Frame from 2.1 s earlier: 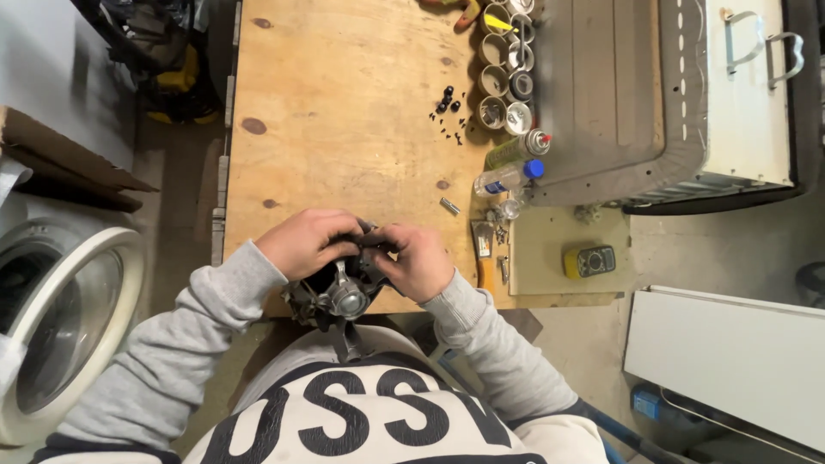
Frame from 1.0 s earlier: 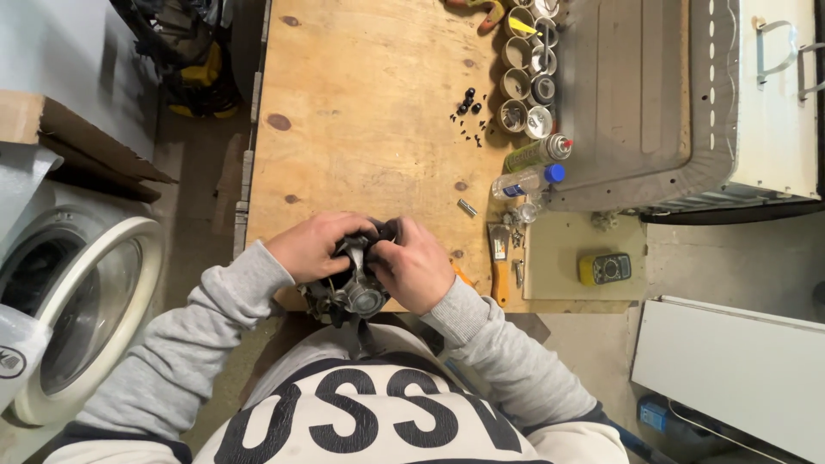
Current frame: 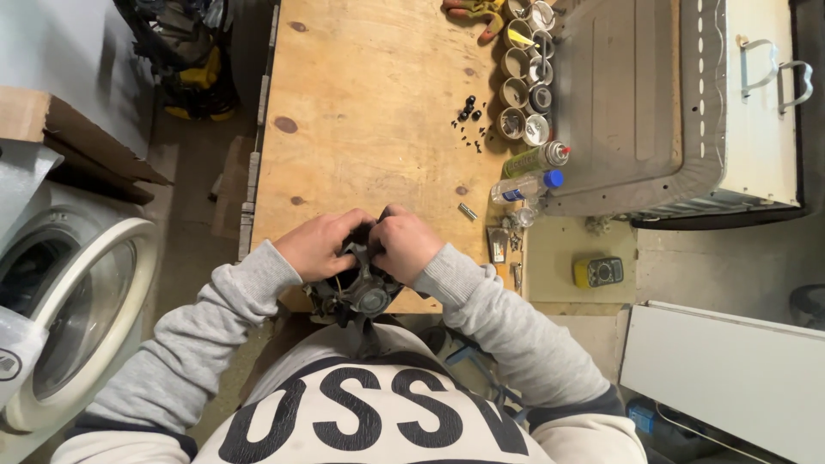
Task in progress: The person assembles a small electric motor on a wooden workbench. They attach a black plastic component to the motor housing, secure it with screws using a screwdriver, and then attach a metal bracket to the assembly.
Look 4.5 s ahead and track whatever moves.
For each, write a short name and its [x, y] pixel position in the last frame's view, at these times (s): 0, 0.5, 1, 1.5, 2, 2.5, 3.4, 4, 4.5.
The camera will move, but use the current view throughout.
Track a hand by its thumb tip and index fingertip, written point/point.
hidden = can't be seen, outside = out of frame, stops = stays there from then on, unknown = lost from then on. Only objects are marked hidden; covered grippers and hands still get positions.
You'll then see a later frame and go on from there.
silver metal screws: [467, 211] [467, 211] [467, 211] [467, 211] [449, 214] [384, 268] hidden hidden hidden
left hand: [351, 259]/[371, 226] [348, 258]/[372, 222] [347, 257]/[373, 223] [347, 259]/[381, 232] [353, 261]/[382, 232] [358, 267]/[384, 247] [368, 266]/[383, 254] stops
right hand: [379, 258]/[377, 253] [375, 256]/[369, 241] [453, 241]/[463, 230] [470, 233]/[474, 220] [459, 222]/[459, 212] [400, 290]/[394, 265] [389, 284]/[405, 280] [386, 278]/[401, 283] [388, 275]/[405, 282]

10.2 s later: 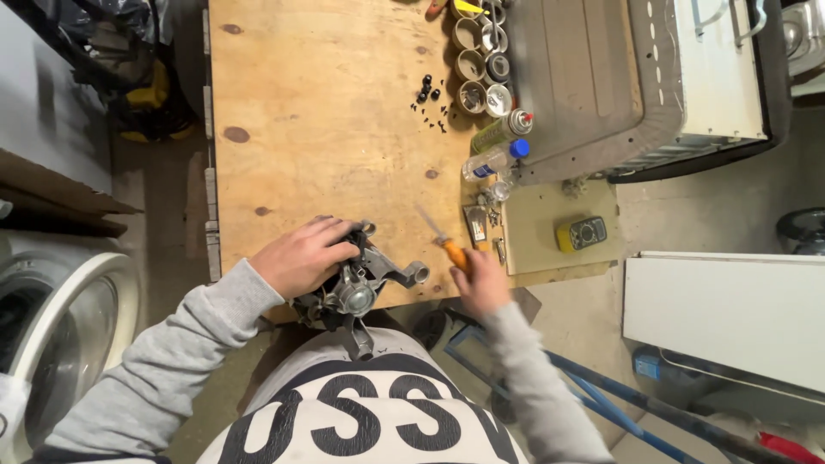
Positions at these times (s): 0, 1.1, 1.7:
orange-handled screwdriver: [449, 246] [432, 303] [423, 314]
left hand: [336, 263]/[352, 250] [352, 261]/[368, 249] [353, 263]/[370, 250]
right hand: [455, 270]/[464, 251] [479, 357]/[451, 314] [453, 380]/[437, 331]

